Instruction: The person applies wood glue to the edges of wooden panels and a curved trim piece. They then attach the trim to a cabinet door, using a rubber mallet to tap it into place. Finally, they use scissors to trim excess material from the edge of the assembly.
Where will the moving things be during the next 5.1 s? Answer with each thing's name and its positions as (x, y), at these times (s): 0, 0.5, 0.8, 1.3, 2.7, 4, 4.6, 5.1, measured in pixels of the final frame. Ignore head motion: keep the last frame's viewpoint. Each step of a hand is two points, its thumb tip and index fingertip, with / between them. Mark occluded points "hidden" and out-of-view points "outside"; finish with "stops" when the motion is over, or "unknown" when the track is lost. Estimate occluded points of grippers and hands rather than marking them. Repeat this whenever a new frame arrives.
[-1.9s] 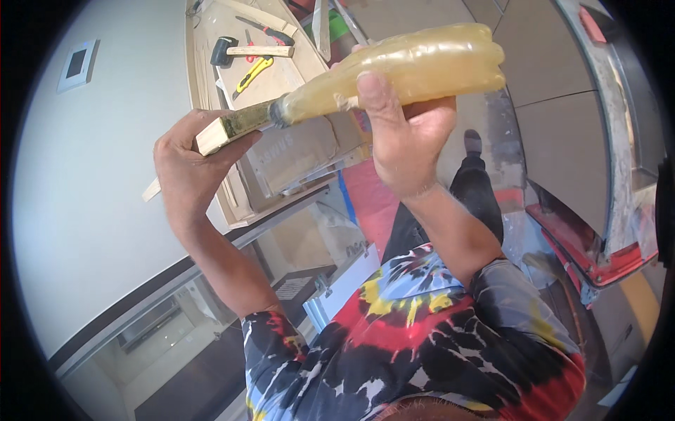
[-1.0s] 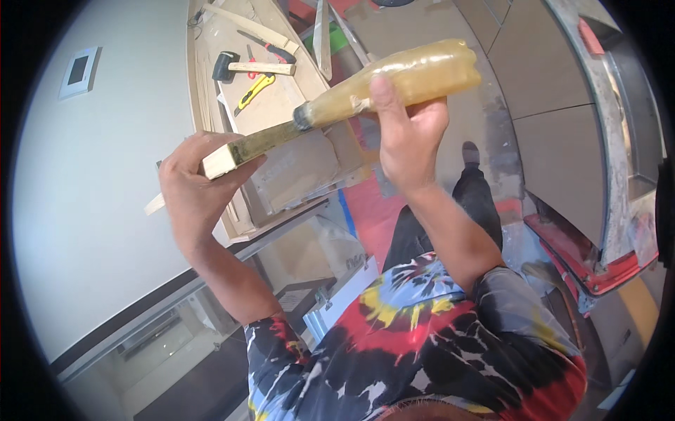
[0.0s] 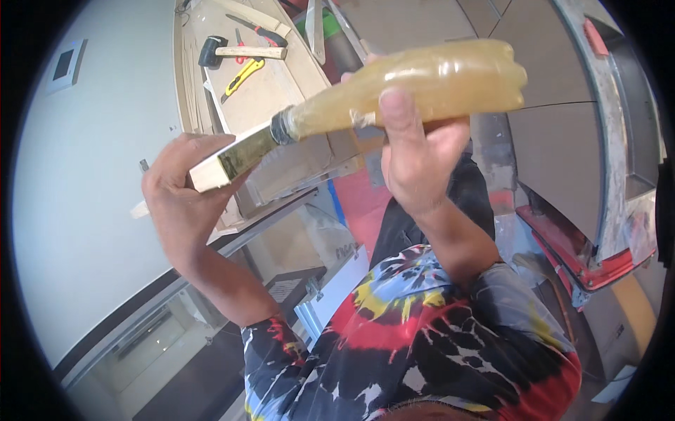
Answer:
plastic bottle of yellow glue: (406, 89) (409, 91) (411, 89) (410, 95) (413, 94) (414, 88) stops
white-faced cabinet door with hinges: (243, 154) (262, 146) (255, 146) (259, 150) (271, 144) (275, 141) (271, 145) (267, 138)
left hand: (240, 161)/(228, 141) (238, 165)/(227, 148) (244, 165)/(227, 145) (240, 170)/(223, 149) (235, 182)/(224, 159) (231, 197)/(221, 162) (219, 185)/(217, 158) (214, 179)/(211, 153)
right hand: (386, 88)/(393, 65) (386, 92)/(398, 70) (381, 92)/(397, 74) (388, 93)/(396, 80) (399, 87)/(403, 84) (400, 85)/(406, 80) (406, 82)/(416, 79) (405, 83)/(417, 80)

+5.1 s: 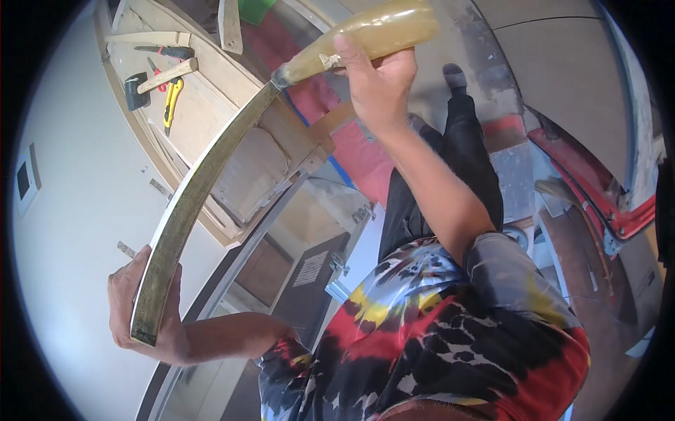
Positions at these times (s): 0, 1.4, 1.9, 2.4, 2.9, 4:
plastic bottle of yellow glue: (359, 40) (334, 34) (300, 47) (293, 64) hidden (120, 71)
white-faced cabinet door with hinges: (190, 195) (186, 204) (181, 215) (181, 215) (149, 212) (153, 230)
left hand: (161, 268)/(141, 252) (166, 270)/(138, 248) (170, 267)/(139, 245) (167, 254)/(137, 238) (164, 220)/(112, 193) (152, 278)/(161, 306)
right hand: (334, 41)/(353, 28) (321, 37)/(337, 28) (288, 59)/(308, 34) (293, 55)/(307, 33) unknown

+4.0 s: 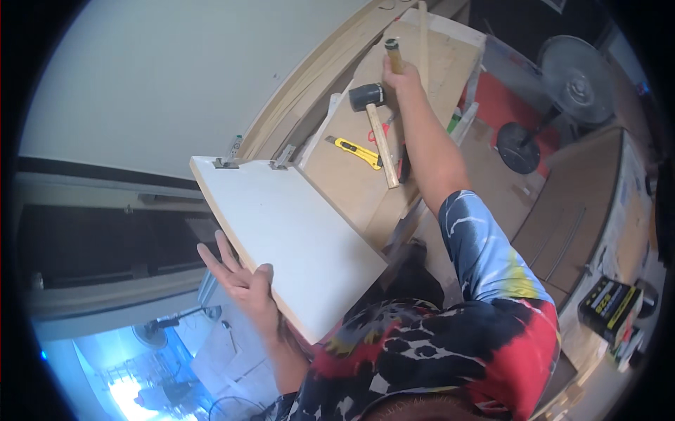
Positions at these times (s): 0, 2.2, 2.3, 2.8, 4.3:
plastic bottle of yellow glue: (394, 58) (586, 329) (586, 327) (588, 338) (588, 338)
white-faced cabinet door with hinges: (290, 240) (495, 269) (496, 269) (523, 275) (487, 271)
left hand: (263, 265)/(212, 239) (482, 250)/(490, 233) (483, 257)/(492, 241) (479, 281)/(496, 268) (358, 222)/(341, 199)
right hand: (403, 54)/(393, 49) (587, 329)/(589, 321) (581, 334)/(585, 322) (512, 285)/(522, 268) (484, 283)/(486, 288)

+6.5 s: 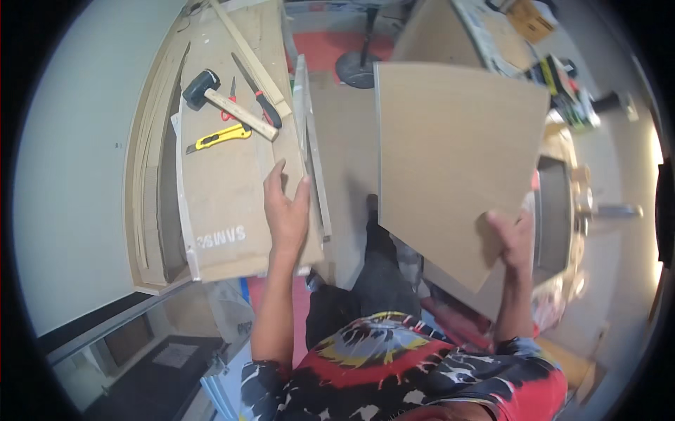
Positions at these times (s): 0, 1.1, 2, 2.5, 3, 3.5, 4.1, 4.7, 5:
wood-grain cabinet door with aluminum handle: (459, 163) (270, 280) (244, 237) stops
long wood-grain edge banding strip: hidden hidden hidden hidden hidden hidden (130, 161) (124, 342) (326, 420)
left hand: (308, 186)/(286, 166) (196, 347)/(202, 317) (207, 277)/(214, 271) (168, 291)/(167, 289) (140, 239)/(141, 238) (145, 201)/(144, 207) (137, 200)/(135, 200) (129, 360)/(130, 349) (242, 411)/(245, 404)
right hand: (486, 216)/(485, 202) (342, 230)/(325, 222) (315, 200)/(348, 183) (369, 287)/(377, 279) (292, 263)/(300, 252) (270, 276)/(277, 268) (263, 276)/(271, 269) (136, 374)/(125, 325) outside/(346, 412)

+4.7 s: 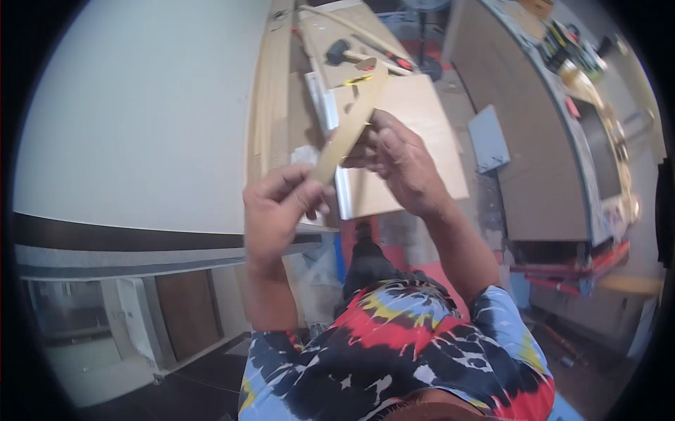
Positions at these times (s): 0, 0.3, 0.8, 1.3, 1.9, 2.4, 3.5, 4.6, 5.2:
wood-grain cabinet door with aluminum handle: (401, 132) (401, 132) (401, 132) (401, 132) (401, 132) (401, 132) (384, 160) (381, 187) (381, 187)
long wood-grain edge banding strip: (348, 124) (524, 217) (538, 272) (524, 285) (468, 256) (433, 253) (471, 194) (372, 219) (367, 213)
left hand: (314, 182)/(317, 173) (418, 287)/(419, 280) (402, 298)/(398, 300) (327, 269)/(320, 271) (458, 244)/(462, 242) (382, 220)/(382, 217) (340, 210)/(333, 207) (346, 207)/(342, 203) (345, 207)/(342, 205)
right hand: (374, 132)/(353, 113) (562, 181)/(540, 165) (601, 249)/(591, 235) (623, 296)/(618, 287) (475, 270)/(470, 265) (451, 261)/(450, 256) (469, 199)/(473, 187) (388, 221)/(378, 223) (385, 219)/(373, 222)

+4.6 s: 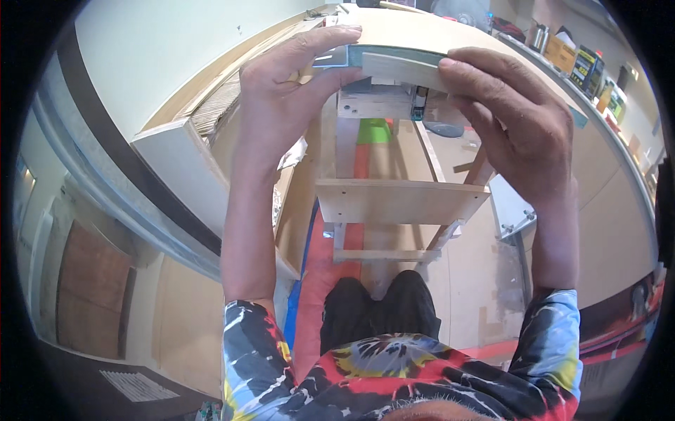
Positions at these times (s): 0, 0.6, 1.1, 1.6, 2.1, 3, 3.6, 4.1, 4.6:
long wood-grain edge banding strip: (422, 72) (408, 61) (414, 60) (433, 71) (432, 75) (425, 78) (434, 88) (417, 60) (417, 57)
left hand: (352, 73)/(352, 35) (350, 74)/(349, 35) (362, 75)/(359, 31) (371, 82)/(377, 44) (372, 87)/(378, 47) (390, 120)/(380, 49) (389, 109)/(384, 64) (368, 100)/(354, 27) (370, 79)/(368, 33)
right hand: (461, 96)/(443, 67) (454, 86)/(432, 54) (464, 85)/(435, 48) (469, 92)/(454, 58) (471, 97)/(459, 61) (459, 89)/(452, 57) (471, 92)/(458, 60) (456, 83)/(439, 41) (449, 75)/(436, 40)

